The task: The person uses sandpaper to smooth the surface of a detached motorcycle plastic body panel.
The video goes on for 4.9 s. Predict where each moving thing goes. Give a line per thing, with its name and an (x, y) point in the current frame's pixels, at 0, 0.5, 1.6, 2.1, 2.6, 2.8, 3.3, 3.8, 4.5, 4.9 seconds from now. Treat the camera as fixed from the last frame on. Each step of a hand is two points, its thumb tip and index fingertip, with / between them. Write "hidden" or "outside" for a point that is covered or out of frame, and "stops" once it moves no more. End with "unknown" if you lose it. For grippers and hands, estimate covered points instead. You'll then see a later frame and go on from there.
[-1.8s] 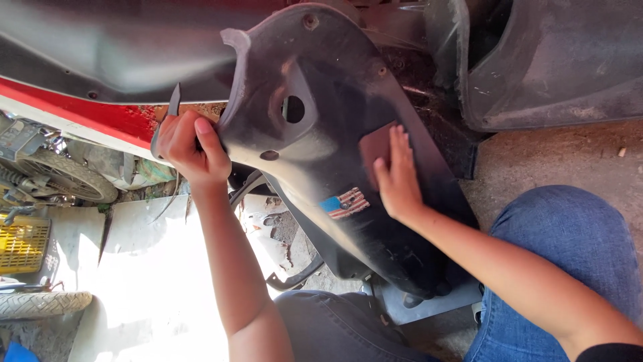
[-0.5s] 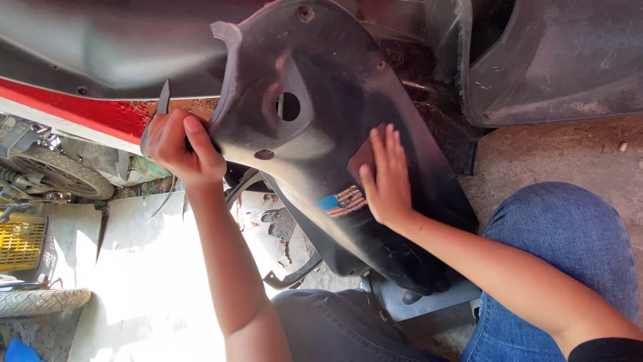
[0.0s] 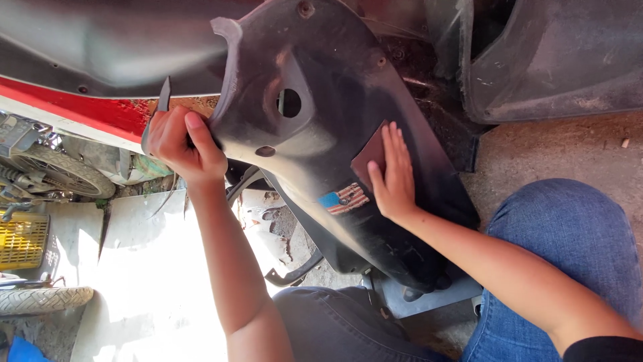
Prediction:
reddish-brown sandpaper: (373, 157) (398, 144) (369, 106) (378, 128) (370, 152) (390, 129) (381, 151) (375, 158) (368, 166) (375, 163)
left hand: (193, 114)/(197, 136) (193, 113)/(196, 138) (190, 113)/(196, 133) (187, 114)/(196, 135) (186, 113)/(197, 133) (189, 111)/(196, 131) (184, 116)/(193, 131) (184, 118)/(191, 134) (166, 130)/(179, 141) (164, 129)/(173, 139)
right hand: (368, 164)/(387, 128) (399, 142)/(414, 118) (361, 112)/(367, 83) (380, 128)/(395, 102) (372, 151)/(387, 118) (385, 133)/(396, 106) (386, 148)/(402, 123) (373, 165)/(394, 134) (371, 171)/(390, 139) (373, 171)/(396, 138)

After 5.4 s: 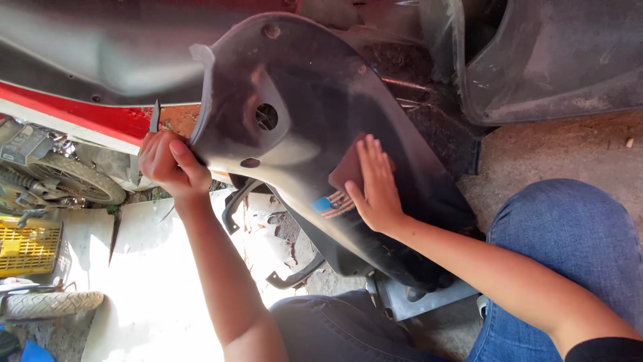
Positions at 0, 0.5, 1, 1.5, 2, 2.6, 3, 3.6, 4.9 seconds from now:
reddish-brown sandpaper: (353, 168) (346, 133) (354, 118) (339, 114) (313, 131) (318, 120) (332, 117) (336, 171) (339, 169)
left hand: (177, 138)/(183, 155) (180, 138)/(191, 156) (179, 140)/(194, 152) (181, 141)/(195, 155) (182, 137)/(195, 151) (185, 137)/(194, 156) (184, 135)/(194, 154) (187, 130)/(193, 146) (187, 128)/(195, 145)
right hand: (352, 174)/(373, 135) (342, 145)/(346, 109) (350, 120)/(357, 92) (336, 113)/(347, 90) (315, 135)/(321, 96) (325, 111)/(331, 85) (335, 117)/(341, 86) (331, 187)/(345, 141) (338, 188)/(346, 146)

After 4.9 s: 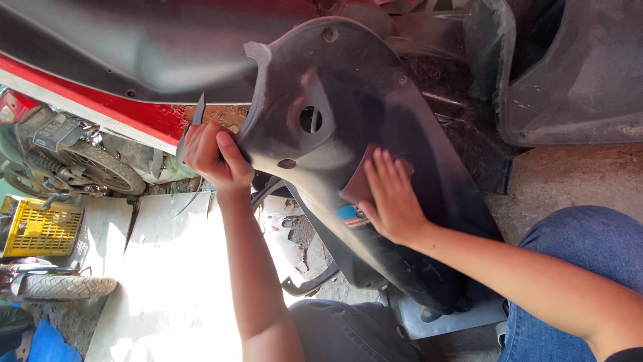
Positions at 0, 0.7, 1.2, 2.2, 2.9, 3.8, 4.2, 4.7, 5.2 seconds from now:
black plastic body panel with flag sticker: (356, 169) (361, 169) (357, 169) (347, 105) (341, 91) (343, 106) (340, 106) (340, 108) (347, 102)
reddish-brown sandpaper: (367, 178) (381, 193) (390, 185) (391, 145) (386, 147) (366, 134) (357, 121) (382, 78) (384, 78)
left hand: (225, 130)/(229, 147) (224, 126)/(229, 147) (209, 142)/(223, 167) outside (228, 67)/(190, 74) (311, 196)/(327, 200) (314, 200)/(328, 201) (313, 201)/(328, 200) (321, 196)/(324, 205)
right hand: (364, 197)/(376, 155) (373, 221)/(374, 181) (388, 202)/(395, 159) (380, 174)/(399, 111) (382, 179)/(391, 117) (366, 154)/(368, 110) (360, 145)/(356, 99) (376, 81)/(398, 50) (385, 73)/(399, 38)

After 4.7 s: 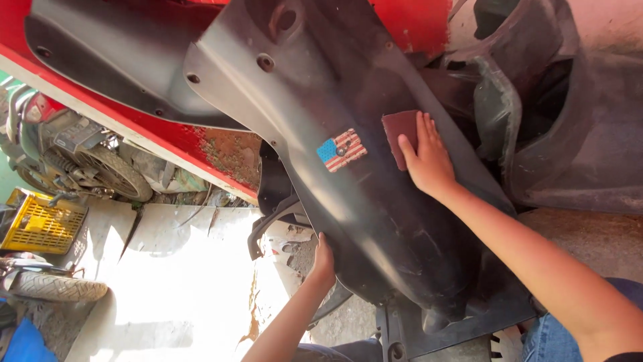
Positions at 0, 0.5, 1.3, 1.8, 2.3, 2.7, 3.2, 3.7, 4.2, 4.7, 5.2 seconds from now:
black plastic body panel with flag sticker: (357, 151) (363, 146) (365, 146) (359, 140) (340, 139) (335, 144) (342, 143) (341, 143) (344, 144) stops
reddish-brown sandpaper: (404, 138) (407, 139) (428, 167) (422, 165) (398, 163) (396, 167) (391, 170) (386, 175) (380, 200) (395, 208) (403, 168)
left hand: (321, 234)/(334, 234) (329, 231)/(329, 239) (329, 229)/(330, 238) (309, 222)/(316, 233) (287, 216)/(296, 221) (290, 216)/(299, 218) (300, 214)/(301, 220) (299, 214)/(300, 220) (302, 213)/(301, 219) (305, 213)/(300, 223) (305, 213)/(300, 224)
right hand: (398, 140)/(421, 116) (409, 137)/(424, 108) (422, 173)/(462, 128) (416, 175)/(452, 136) (391, 170)/(426, 142) (389, 175)/(427, 142) (388, 175)/(393, 145) (370, 191)/(392, 149) (376, 213)/(391, 176) (389, 221)/(405, 184) (396, 171)/(416, 141)

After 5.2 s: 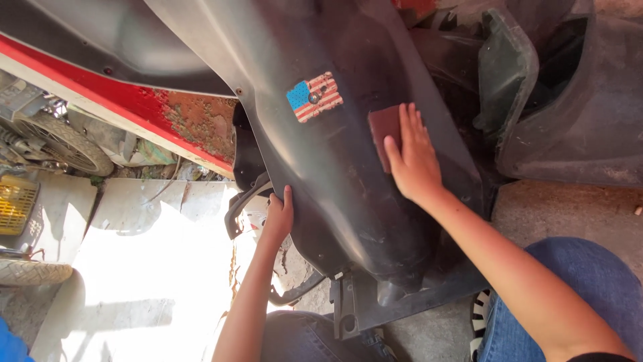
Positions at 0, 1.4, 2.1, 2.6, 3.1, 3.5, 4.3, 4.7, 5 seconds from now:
reddish-brown sandpaper: (393, 137) (374, 211) (388, 207) (409, 195) (403, 205) (399, 212) (401, 217) (411, 203) (399, 210)
right hand: (386, 140)/(408, 107) (359, 234)/(370, 185) (389, 210)/(414, 172) (398, 200)/(423, 169) (399, 209)/(422, 179) (405, 211)/(422, 188) (395, 219)/(422, 192) (400, 209)/(424, 184) (387, 219)/(413, 188)

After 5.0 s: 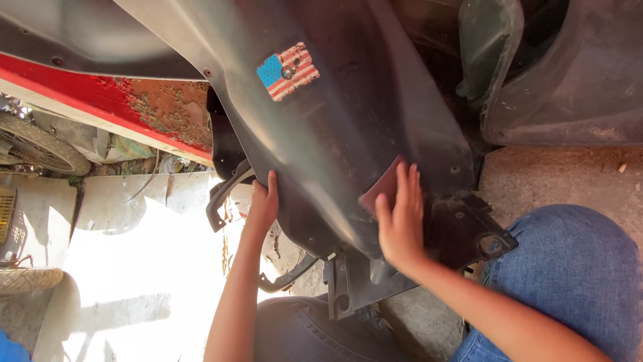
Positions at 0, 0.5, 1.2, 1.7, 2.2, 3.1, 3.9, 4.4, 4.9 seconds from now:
black plastic body panel with flag sticker: (306, 89) (305, 87) (309, 70) (310, 78) (307, 82) (300, 84) stops
reddish-brown sandpaper: (387, 190) (398, 181) (370, 200) (356, 202) (351, 191) (419, 137) (415, 128) (413, 103) (412, 116)
left hand: (271, 172)/(266, 183) (271, 174)/(264, 183) (269, 188)/(269, 192) (266, 185)/(265, 190) (262, 185)/(258, 191) (262, 187)/(261, 193) (263, 184)/(261, 185) (263, 184)/(262, 185) (258, 158)/(232, 148)
right hand: (375, 201)/(399, 166) (395, 183)/(416, 158) (355, 219)/(384, 175) (349, 228)/(369, 175) (350, 226)/(336, 182) (405, 181)/(402, 134) (405, 155)/(393, 117) (404, 126)/(398, 94) (401, 138)/(393, 104)

